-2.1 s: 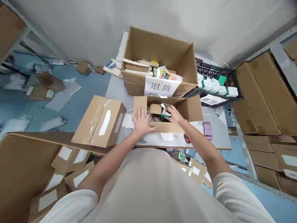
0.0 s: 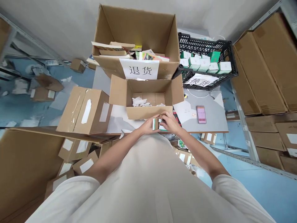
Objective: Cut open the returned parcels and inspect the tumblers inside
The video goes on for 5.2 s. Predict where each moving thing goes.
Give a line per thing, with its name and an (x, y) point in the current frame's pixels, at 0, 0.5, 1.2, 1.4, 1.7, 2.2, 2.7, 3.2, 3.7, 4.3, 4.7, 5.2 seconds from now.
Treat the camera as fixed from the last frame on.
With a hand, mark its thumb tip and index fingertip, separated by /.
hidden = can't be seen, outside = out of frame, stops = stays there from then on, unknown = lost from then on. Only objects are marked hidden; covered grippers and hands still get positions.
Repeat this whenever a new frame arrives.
green and white tumbler box: (159, 124) (159, 126) (162, 132) (162, 132) (162, 132) (162, 132) (162, 132) (161, 131) (159, 128) (161, 129) stops
light blue tumbler: hidden (170, 115) (167, 95) (168, 94) (167, 90) (166, 90) (167, 96) (189, 125) (179, 122) (164, 128) (162, 127) hidden
left hand: (160, 132)/(162, 118) (161, 134)/(160, 114) (152, 110)/(161, 104) (155, 110)/(160, 102) (155, 112)/(156, 103) (157, 113)/(152, 101) (147, 109)/(162, 108) (158, 129)/(160, 130) (160, 136)/(162, 124) (159, 133)/(161, 122) (155, 139)/(148, 125) (161, 135)/(160, 126)
right hand: (161, 123)/(160, 121) (177, 99)/(180, 99) (186, 74)/(174, 62) (180, 73)/(175, 63) (191, 69)/(176, 63) (179, 73)/(176, 61) (184, 80)/(175, 66) (199, 128)/(205, 108) (188, 120)/(194, 109) (163, 136)/(160, 125) (163, 143)/(160, 126) (166, 132)/(162, 126)

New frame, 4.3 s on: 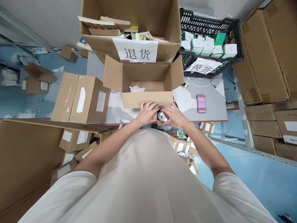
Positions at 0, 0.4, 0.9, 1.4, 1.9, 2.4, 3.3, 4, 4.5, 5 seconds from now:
open cardboard shipping box: (146, 84) (146, 84) (146, 84) (146, 84) (146, 84) (147, 84) (145, 80) (148, 87) (148, 93) (205, 121)
green and white tumbler box: (161, 116) (160, 115) (161, 115) (163, 115) (162, 116) (166, 119) (196, 7) (187, 28) stops
left hand: (158, 121)/(161, 110) (154, 127)/(146, 113) (160, 122)/(160, 114) (161, 121)/(161, 112) (159, 122)/(161, 116) (148, 103)/(147, 93) (146, 100)/(147, 94) (125, 109)/(121, 99) (122, 93)/(127, 100) (161, 131)/(170, 102)
right hand: (163, 124)/(159, 113) (163, 130)/(159, 114) (165, 120)/(162, 114) (166, 123)/(166, 112) (162, 126)/(163, 118) (168, 126)/(169, 120) (195, 11)/(204, 5) (190, 83)/(190, 80) unknown

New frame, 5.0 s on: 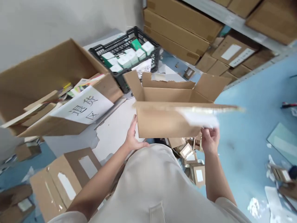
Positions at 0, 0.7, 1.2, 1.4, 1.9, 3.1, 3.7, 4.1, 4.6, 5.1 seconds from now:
open cardboard shipping box: (171, 108) (209, 131) (201, 135) (194, 136) hidden hidden hidden hidden hidden hidden
taped cardboard parcel with white labels: (67, 183) (67, 183) (67, 183) (67, 183) (67, 183) (117, 130) (126, 127) (127, 127) stops
left hand: (151, 143)/(138, 118) (190, 129)/(196, 116) (184, 136)/(188, 124) (176, 130)/(177, 121) (110, 171)/(93, 185) (109, 148)/(97, 147) (123, 148)/(108, 144) (123, 148)/(118, 142) (111, 142)/(116, 146) (120, 153)/(114, 147)
right hand: (203, 131)/(207, 119) (217, 150)/(222, 146) (214, 156)/(212, 150) (202, 143)/(199, 138) (134, 122)/(130, 120) (138, 125)/(141, 120) (147, 126)/(146, 118) (146, 126)/(142, 118) (138, 116)/(143, 119) (148, 124)/(143, 116)

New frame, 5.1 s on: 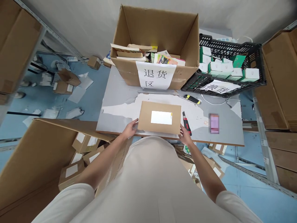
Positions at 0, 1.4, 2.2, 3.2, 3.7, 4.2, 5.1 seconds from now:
red and black utility knife: (187, 124) (187, 124) (187, 124) (187, 124) (187, 124) (187, 124) (181, 107)
left hand: (140, 127)/(140, 118) (141, 125)/(140, 119) (144, 111)/(144, 116) (143, 132)/(141, 121) (144, 130)/(144, 124) (143, 112)/(139, 121) (149, 132)/(151, 125)
right hand: (177, 132)/(178, 122) (176, 134)/(178, 123) (178, 114)/(177, 120) (175, 135)/(180, 121) (176, 133)/(176, 126) (178, 117)/(178, 123) (181, 115)/(181, 103)

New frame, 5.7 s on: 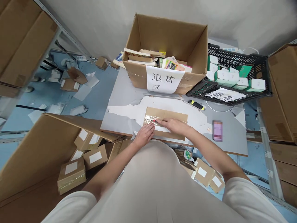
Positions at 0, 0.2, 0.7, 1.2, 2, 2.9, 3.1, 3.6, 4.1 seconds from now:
taped cardboard parcel with white labels: (166, 124) (166, 124) (165, 123) (165, 124) (166, 123) (165, 124) (166, 124) (166, 124) (163, 115)
red and black utility knife: (159, 122) (159, 121) (160, 120) (202, 131) (203, 136) (199, 149) (205, 148) (198, 143) hidden
left hand: (154, 134)/(157, 128) (153, 134)/(157, 127) (154, 134)/(157, 126) (154, 134)/(156, 127) (163, 137)/(162, 116) (162, 137)/(161, 116) (163, 137)/(162, 116) (152, 108)/(151, 103) (148, 128)/(146, 128)
right hand: (167, 125)/(155, 120) (167, 125)/(155, 121) (165, 124)/(153, 121) (212, 137)/(195, 129) (196, 140)/(195, 131) (193, 155)/(192, 144) (198, 154)/(198, 145) (189, 139)/(190, 138) unknown

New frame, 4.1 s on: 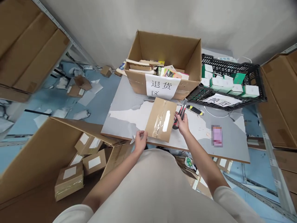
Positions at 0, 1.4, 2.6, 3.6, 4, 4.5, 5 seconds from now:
taped cardboard parcel with white labels: (161, 120) (160, 120) hidden (160, 119) (161, 123) (161, 127) (160, 128)
red and black utility knife: hidden (189, 119) (189, 143) (181, 136) (185, 131) (185, 128) (183, 141)
left hand: (146, 131)/(144, 132) (140, 125)/(137, 123) unknown

